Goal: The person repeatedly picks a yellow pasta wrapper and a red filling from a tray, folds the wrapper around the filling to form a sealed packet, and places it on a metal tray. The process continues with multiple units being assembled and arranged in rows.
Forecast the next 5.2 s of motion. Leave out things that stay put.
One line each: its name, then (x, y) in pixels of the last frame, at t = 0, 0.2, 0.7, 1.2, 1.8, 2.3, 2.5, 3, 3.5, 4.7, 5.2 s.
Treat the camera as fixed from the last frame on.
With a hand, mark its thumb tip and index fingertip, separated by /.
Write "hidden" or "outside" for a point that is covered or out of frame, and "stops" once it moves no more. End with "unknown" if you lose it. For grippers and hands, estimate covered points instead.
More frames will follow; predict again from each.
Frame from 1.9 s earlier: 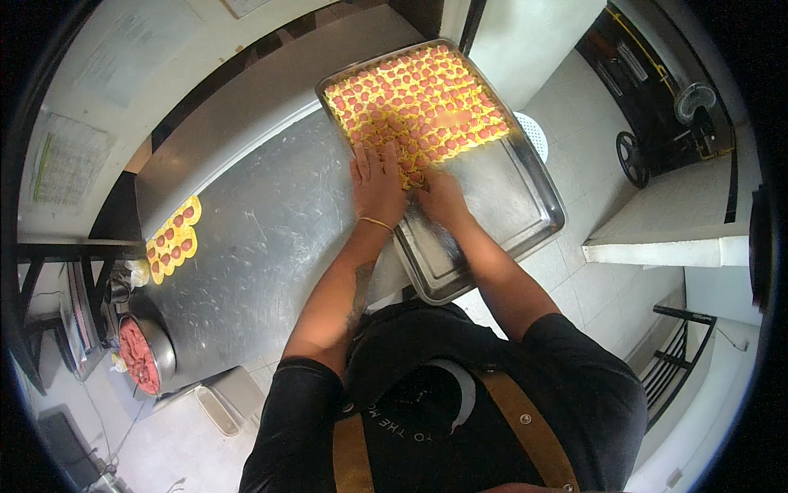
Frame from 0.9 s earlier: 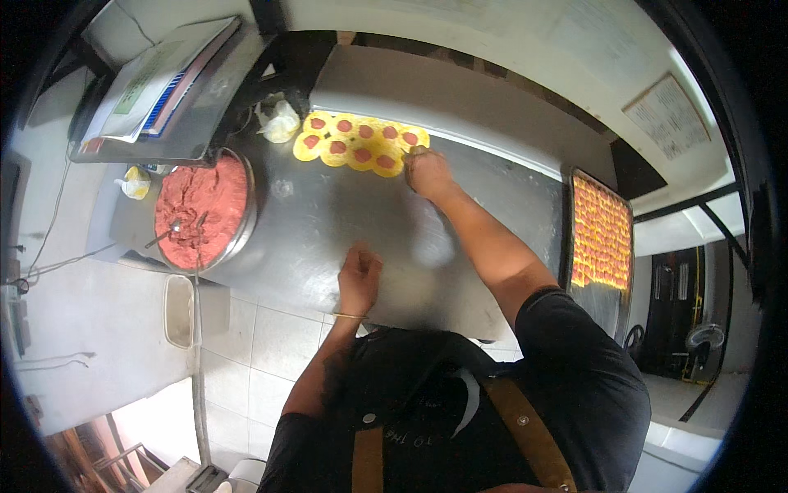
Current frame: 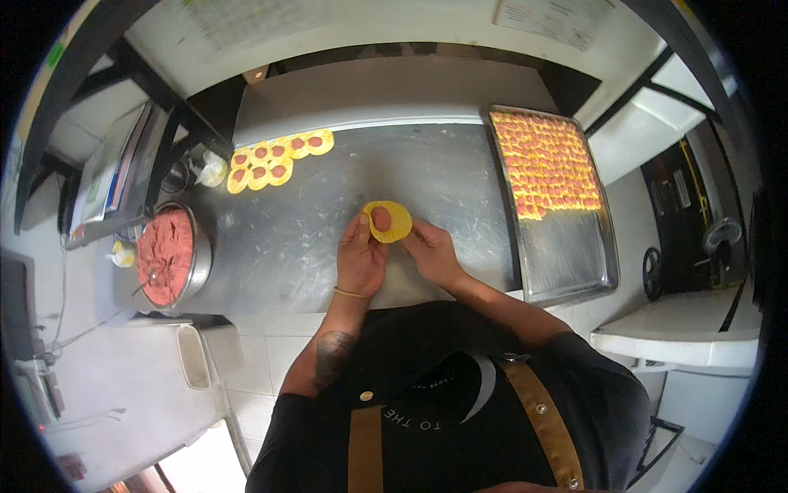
yellow wrapper with red filling: (387, 221) (433, 229) (479, 283) (423, 401) (430, 421) (443, 401) (457, 387) (504, 328) (579, 276) (547, 220) hidden
left hand: (363, 219)/(374, 207) (414, 225)/(419, 217) (451, 283)/(453, 274) (406, 386)/(407, 381) (412, 400)/(407, 399) (426, 382)/(437, 367) (434, 372)/(442, 363) (471, 331)/(474, 322) (527, 266)/(540, 260) (537, 228)/(539, 222) (387, 237)/(395, 232)
right hand: (405, 235)/(400, 225) (439, 231)/(434, 219) (482, 278)/(474, 267) (432, 381)/(435, 376) (435, 410)/(448, 408) (408, 403)/(435, 351) (416, 379)/(443, 348) (463, 334)/(480, 305) (540, 282)/(546, 269) (539, 222)/(539, 217) (530, 201)/(532, 190)

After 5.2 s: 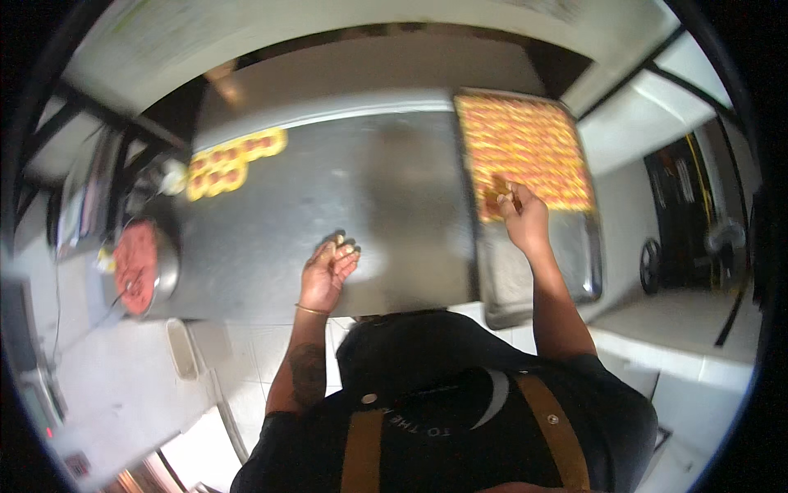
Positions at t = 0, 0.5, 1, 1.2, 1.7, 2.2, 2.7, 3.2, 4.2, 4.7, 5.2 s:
yellow wrapper with red filling: (270, 142) (268, 143) (266, 229) (272, 235) (354, 248) (334, 335) (273, 368) (302, 373) (545, 294) (549, 239) (531, 214)
left hand: (333, 244)/(345, 236) (271, 245)/(281, 239) (276, 229)/(283, 219) (267, 233)/(277, 220) (339, 255)/(339, 245) (324, 323)/(325, 310) (282, 343)/(281, 336) (301, 330)/(309, 323) (489, 275)/(509, 271) (517, 222)/(523, 230) (514, 227)/(514, 224)
right hand: (499, 200)/(503, 187) (290, 148)/(291, 143) (293, 243)/(295, 234) (320, 242)/(320, 230) (363, 238)/(356, 229) (351, 306)/(349, 299) (308, 348)/(315, 341) (286, 343)/(302, 303) (500, 292)/(517, 271) (535, 249)/(538, 239) (521, 223)/(525, 217)

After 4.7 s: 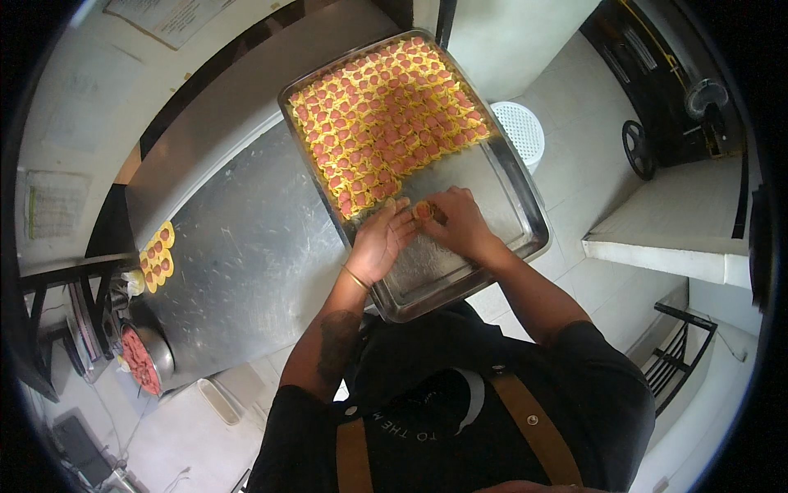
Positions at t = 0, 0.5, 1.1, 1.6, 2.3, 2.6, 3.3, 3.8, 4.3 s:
yellow wrapper with red filling: (422, 211) (409, 182) hidden hidden hidden hidden hidden hidden hidden
yellow wrapper with red filling: (165, 264) (165, 264) (165, 264) (178, 271) (214, 325) (253, 324) (236, 416) (213, 447) (223, 455)
left hand: (388, 202)/(409, 201) (401, 201)/(405, 194) (233, 299)/(243, 288) (208, 322)/(215, 312) (214, 316)/(214, 304) (252, 323)/(252, 316) (242, 401)/(238, 395) (221, 425)/(218, 423) (228, 423)/(226, 419)
right hand: (424, 220)/(427, 205) (412, 190)/(415, 181) (250, 253)/(243, 242) (198, 264)/(192, 256) (237, 308)/(230, 299) (270, 302)/(264, 289) (258, 390)/(258, 381) (235, 425)/(235, 418) (235, 430)/(212, 414)

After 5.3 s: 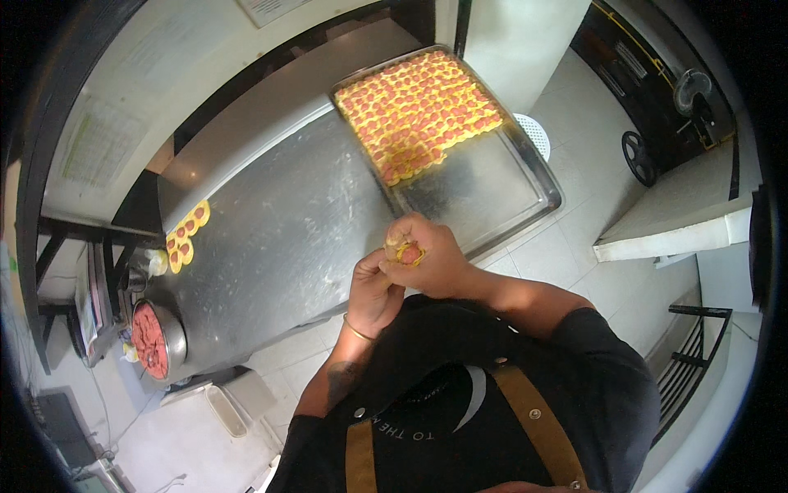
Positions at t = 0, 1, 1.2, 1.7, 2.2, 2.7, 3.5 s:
yellow wrapper with red filling: (409, 254) (470, 186) (462, 167) (450, 161) hidden hidden hidden
yellow wrapper with red filling: (201, 212) (201, 212) (201, 212) (201, 212) (201, 212) (201, 215) (291, 268)
left hand: (397, 264)/(401, 250) (430, 172)/(446, 179) (442, 177)/(446, 177) (447, 175)/(450, 169) (312, 233)/(327, 224) (233, 291)/(241, 282) (287, 261)/(296, 248)
right hand: (384, 267)/(391, 238) (470, 193)/(469, 173) (461, 174)/(463, 168) (453, 165)/(456, 161) (387, 170)/(389, 158) (219, 214)/(219, 211) (324, 262)/(319, 245)

